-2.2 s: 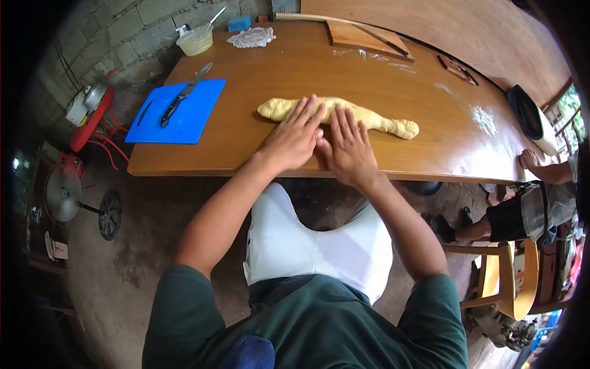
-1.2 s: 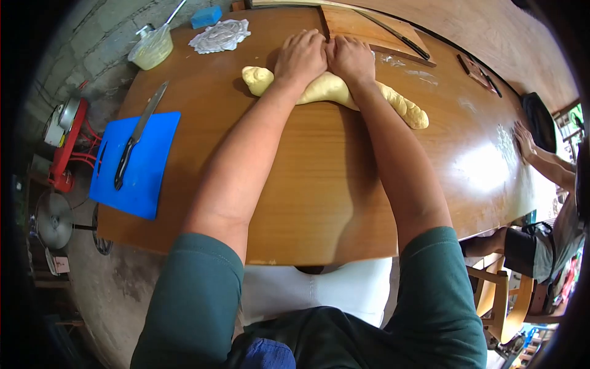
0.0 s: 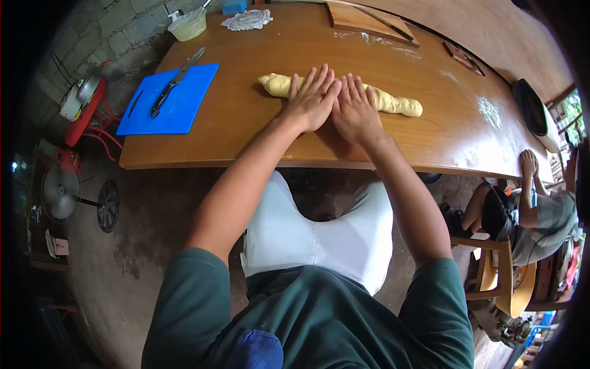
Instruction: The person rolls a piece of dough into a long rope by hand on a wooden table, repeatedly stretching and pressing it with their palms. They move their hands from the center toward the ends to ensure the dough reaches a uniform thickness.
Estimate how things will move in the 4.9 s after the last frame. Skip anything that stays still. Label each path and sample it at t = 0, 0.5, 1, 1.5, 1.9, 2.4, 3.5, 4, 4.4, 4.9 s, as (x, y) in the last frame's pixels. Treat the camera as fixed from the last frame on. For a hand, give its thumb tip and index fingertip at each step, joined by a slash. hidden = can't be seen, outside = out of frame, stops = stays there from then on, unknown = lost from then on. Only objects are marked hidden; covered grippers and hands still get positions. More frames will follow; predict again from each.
pale yellow dough rope: (339, 93) (333, 70) (337, 56) (331, 73) (336, 107) (339, 102) (327, 63) (322, 81) (347, 102) (349, 121)
left hand: (339, 86)/(328, 70) (331, 39)/(323, 36) (323, 26)/(316, 27) (313, 78)/(300, 67) (288, 119)/(279, 100) (311, 123)/(311, 93) (302, 35)/(298, 26) (276, 101)/(278, 74) (340, 107)/(334, 85) (286, 119)/(273, 99)
right hand: (331, 99)/(344, 78) (330, 40)/(346, 37) (334, 26)/(340, 31) (335, 71)/(351, 74) (371, 121)/(375, 102) (309, 123)/(329, 91) (314, 23)/(321, 29) (326, 84)/(342, 78) (385, 87)/(393, 79) (417, 128)/(430, 123)

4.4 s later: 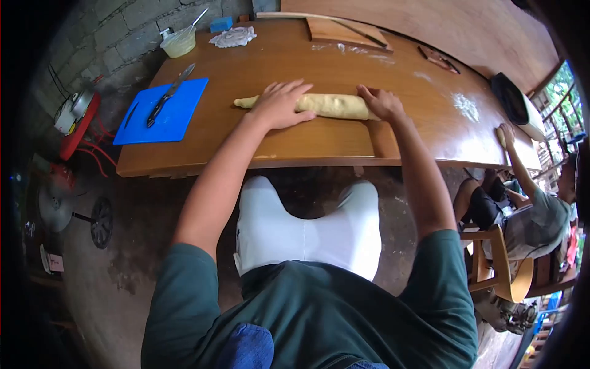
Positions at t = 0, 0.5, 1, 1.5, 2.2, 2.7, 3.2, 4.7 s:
pale yellow dough rope: (323, 105) (322, 118) (303, 102) (308, 88) (302, 65) (306, 76) (305, 93) (303, 71)
left hand: (315, 109)/(310, 90) (267, 119)/(256, 104) (247, 113)/(249, 89) (314, 93)/(303, 75) (306, 35)/(296, 38) (303, 53)/(290, 51) (293, 108)/(288, 91) (300, 44)/(297, 45)
right hand: (356, 90)/(365, 82) (383, 119)/(397, 115) (361, 109)/(362, 96) (310, 94)/(324, 73) (304, 38)/(310, 39) (310, 53)/(318, 55) (323, 109)/(332, 98) (309, 42)/(314, 44)

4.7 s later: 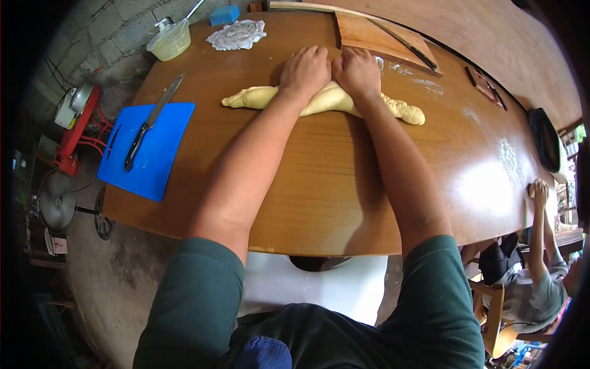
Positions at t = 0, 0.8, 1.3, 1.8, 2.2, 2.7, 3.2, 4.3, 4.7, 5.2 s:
pale yellow dough rope: (325, 99) (332, 166) (323, 195) (328, 135) (329, 107) (330, 131) (328, 181) (325, 192) (328, 158) (332, 140)
left hand: (325, 59)/(320, 59) (319, 177)/(316, 155) (316, 176)/(317, 168) (324, 102)/(316, 101) (325, 70)/(321, 67) (327, 97)/(328, 91) (317, 190)/(314, 169) (305, 167)/(300, 135) (267, 105)/(268, 91) (283, 67)/(278, 66)
right hand: (338, 57)/(344, 59) (351, 181)/(368, 172) (331, 192)/(338, 183) (342, 103)/(348, 105) (336, 68)/(344, 71) (345, 92)/(351, 94) (342, 180)/(350, 162) (355, 158)/(366, 151) (375, 107)/(382, 109) (364, 94)/(371, 95)

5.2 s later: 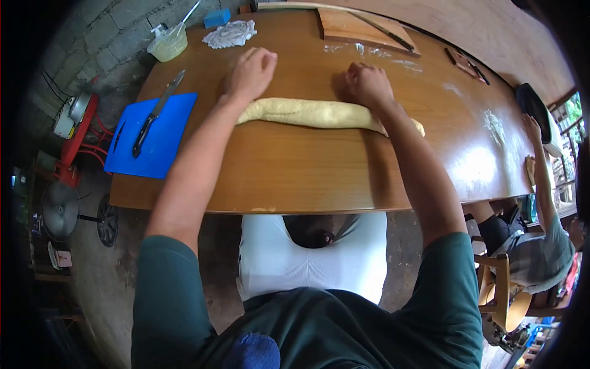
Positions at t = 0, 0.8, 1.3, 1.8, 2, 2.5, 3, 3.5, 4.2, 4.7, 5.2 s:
pale yellow dough rope: (321, 114) (317, 143) (319, 99) (320, 93) (321, 106) (316, 149) (311, 103) (302, 175) (315, 107) (309, 89) (317, 112)
left hand: (274, 54)/(269, 55) (286, 148)/(277, 117) (296, 67)/(280, 47) (299, 71)/(289, 60) (299, 92)/(286, 78) (259, 155)/(250, 138) (154, 148)/(146, 129) (236, 182)/(234, 148) (316, 87)/(294, 74) (311, 57)/(303, 55) (315, 90)/(307, 86)
right hand: (346, 73)/(352, 74) (342, 156)/(363, 125) (340, 65)/(354, 65) (343, 65)/(353, 68) (343, 83)/(358, 79) (380, 169)/(395, 141) (488, 142)/(500, 133) (400, 175)/(402, 156) (326, 84)/(347, 79) (327, 51)/(335, 52) (327, 87)/(336, 85)

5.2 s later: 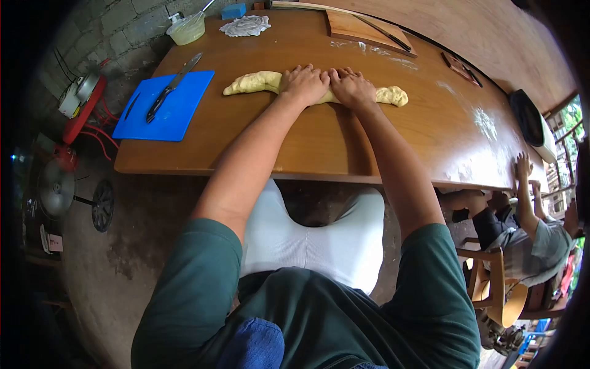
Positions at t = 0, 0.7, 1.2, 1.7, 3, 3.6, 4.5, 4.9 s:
pale yellow dough rope: (323, 93) (315, 127) (313, 94) (314, 72) (317, 113) (318, 132) (309, 156) (315, 120)
left hand: (322, 73)/(315, 71) (309, 121)/(306, 109) (311, 74)/(302, 60) (316, 47)/(308, 40) (322, 66)/(321, 62) (321, 105)/(314, 87) (319, 201)/(323, 165) (316, 109)/(314, 87)
right hand: (332, 71)/(340, 72) (328, 133)/(338, 125) (316, 72)/(335, 72) (321, 41)/(331, 45) (325, 70)/(333, 72) (325, 97)/(330, 99) (323, 194)/(328, 162) (320, 103)/(333, 91)

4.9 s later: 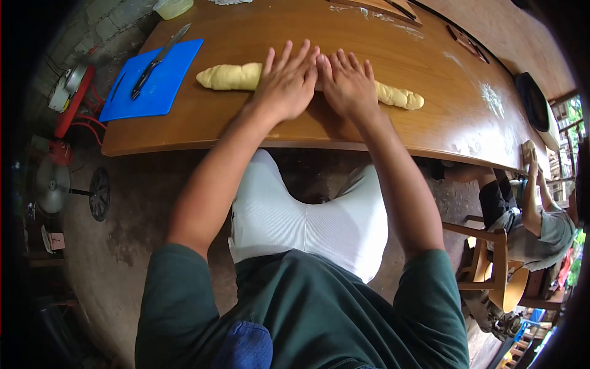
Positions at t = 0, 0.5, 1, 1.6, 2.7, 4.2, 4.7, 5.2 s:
pale yellow dough rope: (315, 81) (314, 52) (313, 50) (316, 78) (311, 32) (315, 53) (312, 31) (317, 37)
left hand: (316, 68)/(313, 46) (316, 18)/(305, 1) (316, 14)/(310, 17) (309, 88)/(306, 58) outside (317, 43)/(307, 32) (304, 1)/outside (312, 20)/(295, 9)
right hand: (321, 62)/(334, 52) (323, 17)/(336, 16) (321, 9)/(329, 7) (329, 88)/(340, 58) outside (315, 48)/(338, 37) (333, 2)/(344, 5) (336, 18)/(347, 16)

